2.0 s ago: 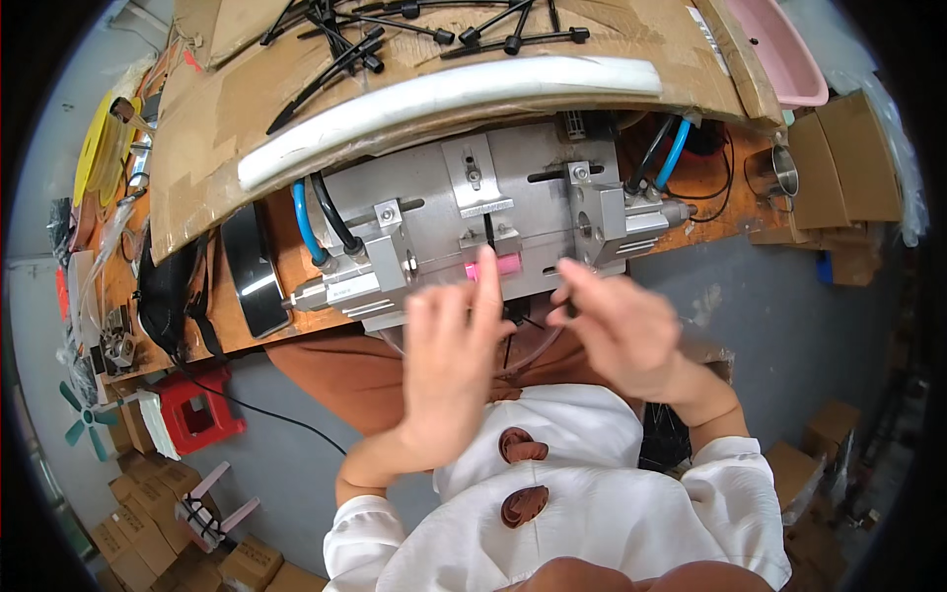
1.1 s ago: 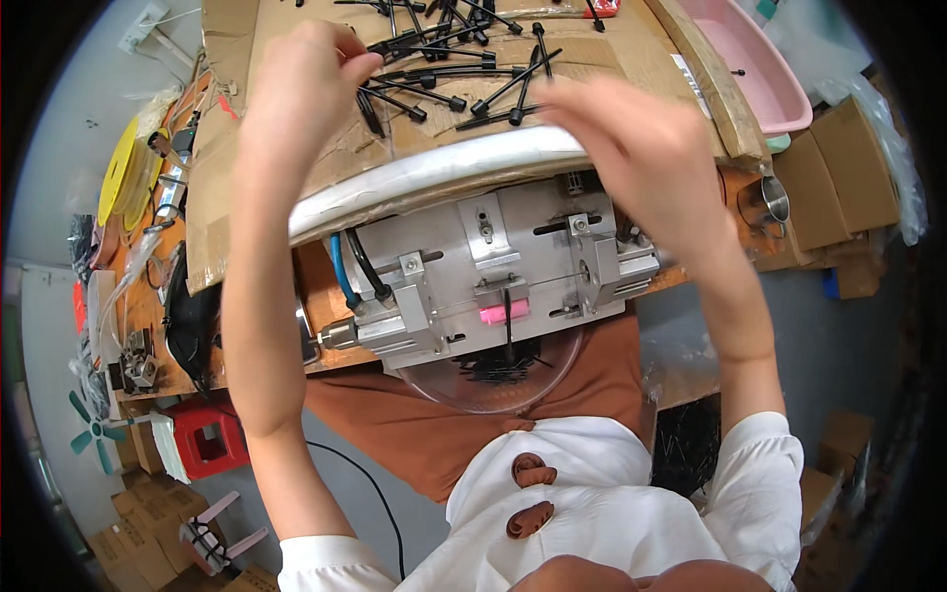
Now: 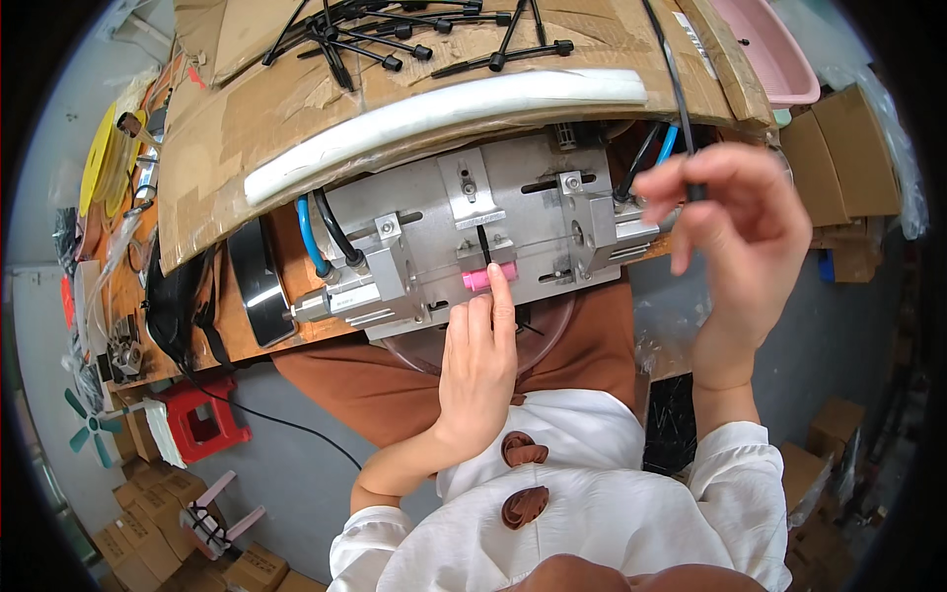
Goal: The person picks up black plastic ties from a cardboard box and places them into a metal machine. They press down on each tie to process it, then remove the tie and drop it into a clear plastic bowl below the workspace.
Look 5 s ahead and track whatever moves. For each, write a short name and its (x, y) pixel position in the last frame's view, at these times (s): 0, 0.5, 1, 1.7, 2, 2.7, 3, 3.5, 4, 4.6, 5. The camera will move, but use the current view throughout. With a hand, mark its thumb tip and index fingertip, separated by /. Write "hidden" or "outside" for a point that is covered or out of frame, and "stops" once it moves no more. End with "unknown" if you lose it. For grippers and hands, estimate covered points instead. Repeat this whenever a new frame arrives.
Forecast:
black plastic tie: (675, 89) (496, 267) hidden hidden hidden hidden hidden hidden hidden hidden hidden
black plastic tie: hidden hidden hidden (326, 153) (487, 255) (501, 295) hidden hidden hidden hidden hidden
black plastic tie: (509, 33) (509, 33) (509, 33) outside outside (508, 272) (494, 268) hidden hidden hidden hidden
black plastic tie: hidden hidden hidden hidden hidden hidden (353, 86) (493, 261) (494, 250) hidden hidden
black plastic tie: (503, 59) (503, 59) (503, 59) (503, 59) (503, 59) (503, 59) (503, 59) (556, 179) (596, 311) (493, 273) (506, 277)
left hand: (489, 335)/(493, 265) (478, 358)/(461, 291) (453, 32)/(427, 13) (369, 235)/(312, 145) (496, 337)/(496, 270) (395, 79)/(365, 47) (363, 101)/(345, 86) (490, 338)/(497, 274) (485, 333)/(498, 256) (318, 9)/(311, 7) (402, 253)/(389, 194)
right hand: (684, 195)/(688, 157) (513, 328)/(500, 277) (543, 275)/(537, 231) outside outside (519, 340)/(515, 281) (517, 336)/(497, 276) (587, 17)/(552, 1) (580, 328)/(580, 276) (505, 339)/(492, 282) outside

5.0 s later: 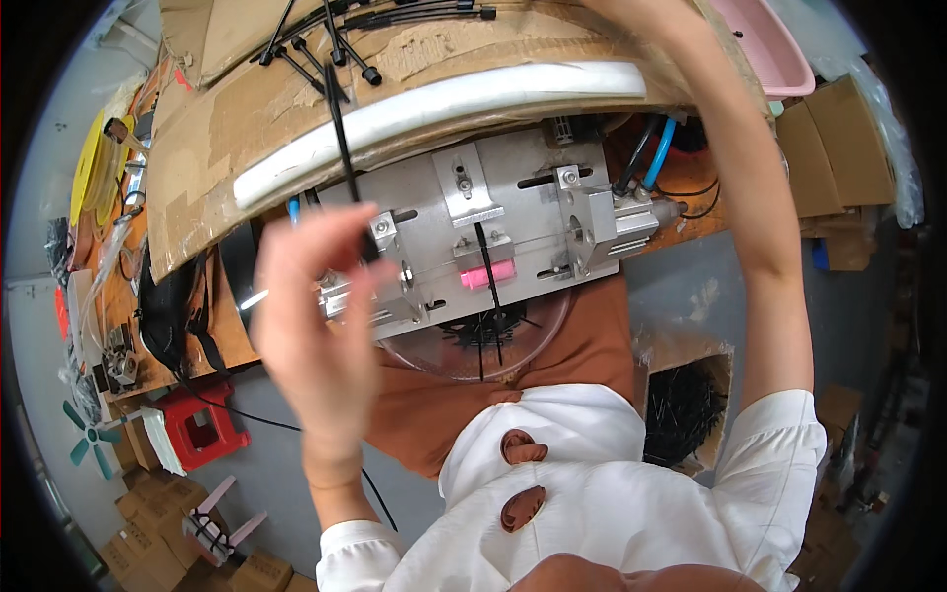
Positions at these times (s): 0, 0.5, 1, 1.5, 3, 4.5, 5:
black plastic tie: (345, 151) (477, 264) hidden hidden hidden hidden hidden
black plastic tie: hidden (670, 42) (483, 271) (482, 317) hidden hidden hidden
black plastic tie: hidden (309, 47) (361, 147) (415, 245) hidden hidden hidden
black plastic tie: (426, 18) (426, 18) (426, 18) (397, 37) hidden hidden hidden
black plastic tie: (351, 47) (351, 47) (351, 47) (351, 47) (476, 262) hidden hidden
black plastic tie: hidden hidden hidden hidden hidden (306, 130) (475, 266)
black plastic tie: hidden hidden hidden hidden hidden (476, 40) (605, 25)
left hand: (381, 266)/(363, 208) (480, 340)/(480, 273) (312, 54)/(323, 7) (445, 343)/(428, 270) (479, 346)/(482, 278) (317, 231)/(316, 133) (482, 345)/(479, 273)
right hand: outside (660, 121)/(661, 80) (500, 336)/(486, 285) (459, 14)/outside (407, 5)/outside (509, 42)/(492, 14) (592, 34)/outside

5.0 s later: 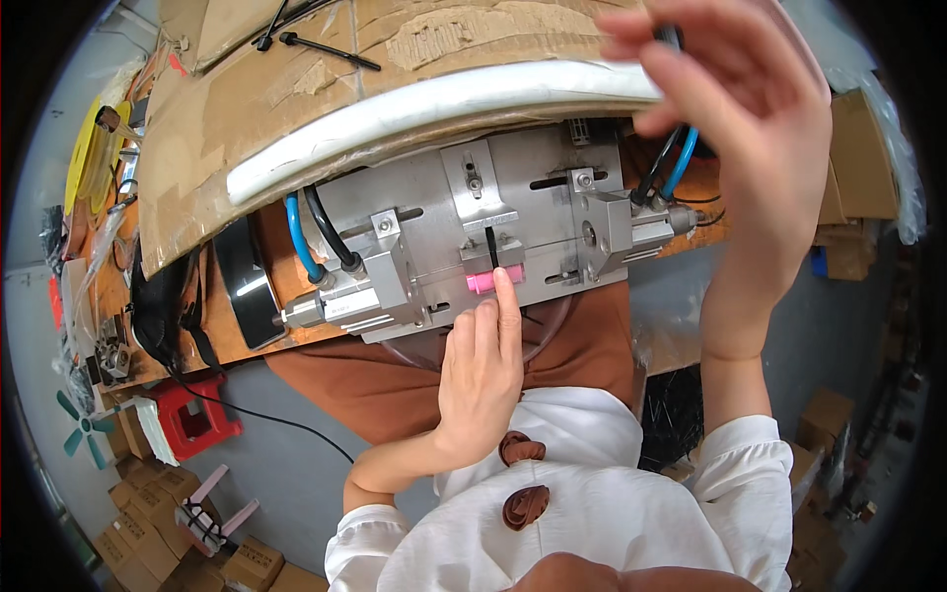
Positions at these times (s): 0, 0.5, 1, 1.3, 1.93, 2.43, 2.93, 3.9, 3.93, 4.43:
black plastic tie: (667, 33) (493, 272) (497, 280) (497, 280) hidden hidden hidden hidden hidden hidden
black plastic tie: (330, 50) (348, 39) (331, 64) (474, 262) (513, 274) hidden hidden hidden hidden hidden
black plastic tie: hidden hidden hidden hidden (560, 259) (503, 273) hidden hidden hidden hidden
black plastic tie: (275, 21) (275, 21) (275, 21) (275, 21) (275, 21) (272, 38) (497, 258) hidden hidden hidden
left hand: (493, 341)/(498, 269) (282, 43)/(315, 15) (288, 140)/(307, 101) (469, 346)/(474, 278) (386, 221)/(404, 138) (275, 96)/(280, 71) (493, 346)/(504, 274) outside outside (350, 47)/(339, 34)
right hand: (651, 39)/(644, 1) (524, 335)/(500, 288) (527, 2)/outside outside (551, 326)/(558, 274) (520, 301)/(506, 239) outside (521, 337)/(498, 292) (528, 323)/(504, 277) outside

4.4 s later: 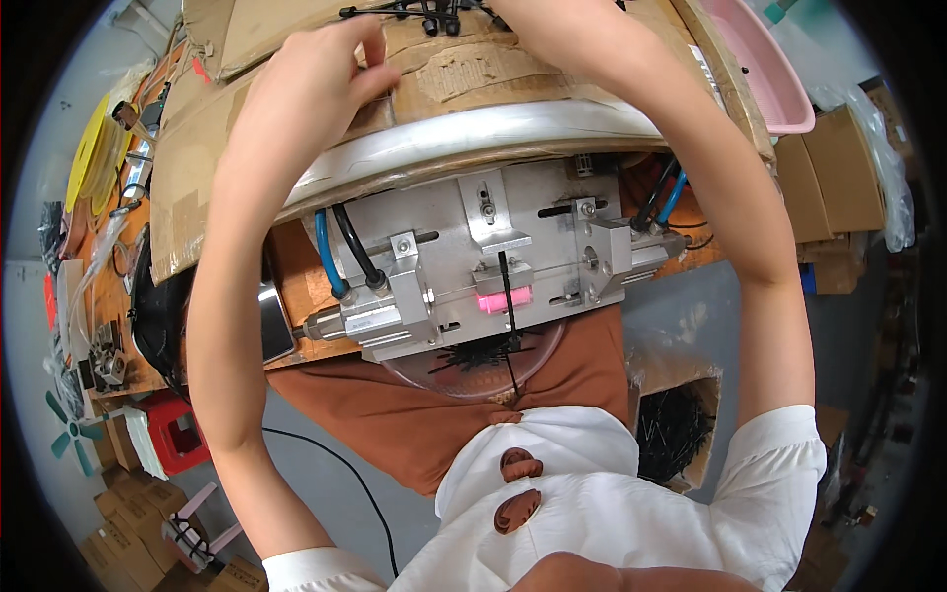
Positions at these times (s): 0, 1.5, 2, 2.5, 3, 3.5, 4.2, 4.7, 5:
black plastic tie: hidden (504, 295) (520, 327) hidden hidden hidden hidden hidden hidden
black plastic tie: hidden (410, 71) (496, 291) (495, 287) hidden hidden hidden hidden hidden
black plastic tie: hidden hidden hidden (641, 115) (504, 290) (521, 300) hidden hidden hidden
black plastic tie: hidden hidden hidden hidden hidden (373, 119) (501, 281) hidden hidden
black plastic tie: hidden hidden hidden hidden (464, 22) (475, 22) (695, 123) (501, 291) (511, 302)
black plastic tie: hidden hidden hidden (435, 24) (435, 24) (435, 24) (435, 24) (415, 45) (438, 177)
left hand: (373, 75)/(363, 61) (362, 77)/(373, 59) (503, 357)/(493, 303) (511, 337)/(505, 278) (388, 6)/outside (337, 211)/(353, 168) (507, 354)/(510, 289) (420, 70)/(423, 47) (454, 282)/(463, 203)
right hand: (511, 11)/(515, 11) (522, 350)/(513, 309) (516, 69)/(536, 39) (600, 222)/(603, 186) (508, 354)/(505, 300) (492, 34)/(490, 20) (688, 210)/(689, 162) (512, 355)/(509, 306) (535, 360)/(546, 290)

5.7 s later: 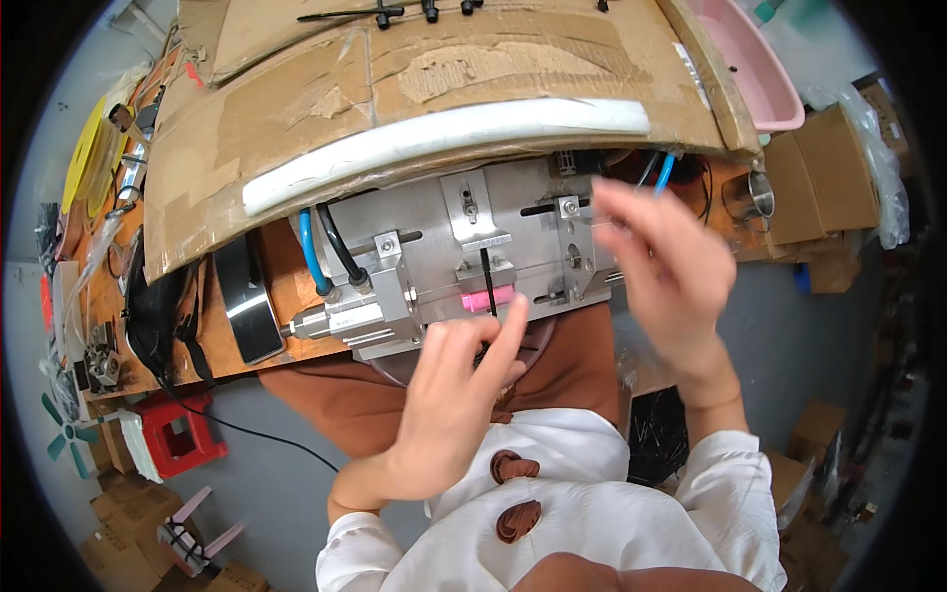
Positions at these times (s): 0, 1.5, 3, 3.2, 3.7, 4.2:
black plastic tie: hidden hidden (251, 33) (262, 40) (286, 56) (331, 69)
left hand: (487, 370)/(496, 304) outside (319, 100)/(328, 74) (223, 53)/(218, 34) (266, 85)/(272, 53) (323, 113)/(321, 87)
right hand: (586, 228)/(595, 182) outside outside outside (401, 27)/(415, 11) outside

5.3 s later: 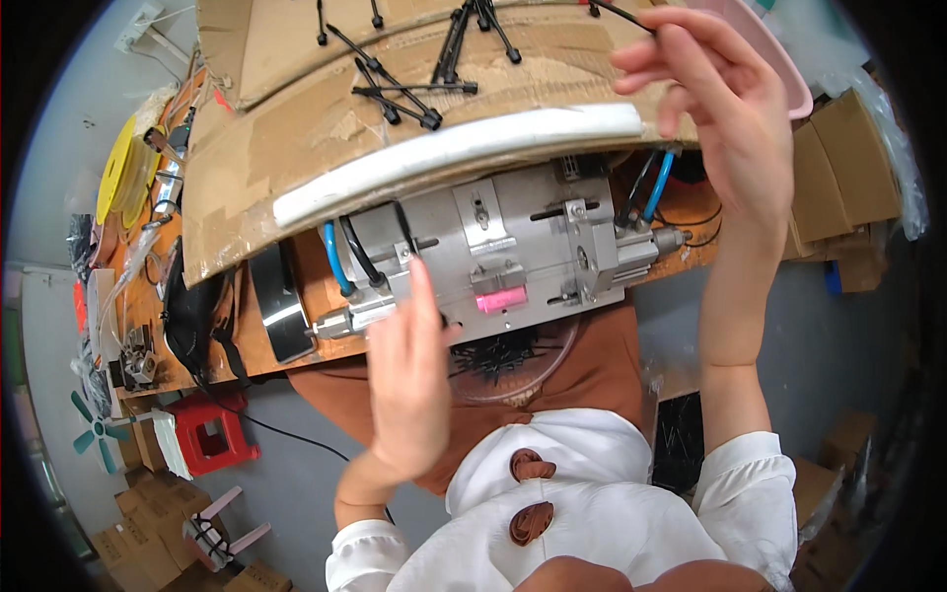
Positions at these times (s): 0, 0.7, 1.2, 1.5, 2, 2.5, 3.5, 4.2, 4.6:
black plastic tie: (411, 249) (495, 288) hidden hidden hidden hidden hidden hidden hidden
black plastic tie: (627, 18) (638, 181) (501, 288) (503, 299) hidden hidden hidden hidden hidden
black plastic tie: (417, 87) (417, 87) (451, 162) (471, 209) (502, 283) (504, 297) hidden hidden hidden
black plastic tie: (398, 107) (398, 107) (398, 107) (398, 107) (398, 107) (398, 107) (506, 284) hidden hidden
black plastic tie: hidden hidden hidden (417, 75) (417, 75) (417, 75) hidden (505, 293) hidden
black plastic tie: (376, 90) (376, 90) (376, 90) (376, 90) (376, 90) (376, 90) (376, 90) (361, 84) (504, 289)
black plastic tie: hidden hidden hidden hidden hidden hidden hidden (626, 74) (600, 57)
left hand: (441, 325)/(420, 251) (509, 357)/(503, 294) (451, 86)/(436, 75) (370, 111)/(370, 98) (507, 358)/(507, 300) (476, 271)/(468, 205) (508, 366)/(514, 300) (382, 152)/(381, 126) (509, 366)/(511, 305)
right hand: (672, 36)/(635, 25) (619, 281)/(636, 227) (510, 350)/(502, 300) (538, 262)/(527, 210) (619, 37)/(607, 28) (555, 353)/(553, 302) (521, 102)/(511, 75) (530, 351)/(514, 303) (610, 61)/(616, 44)

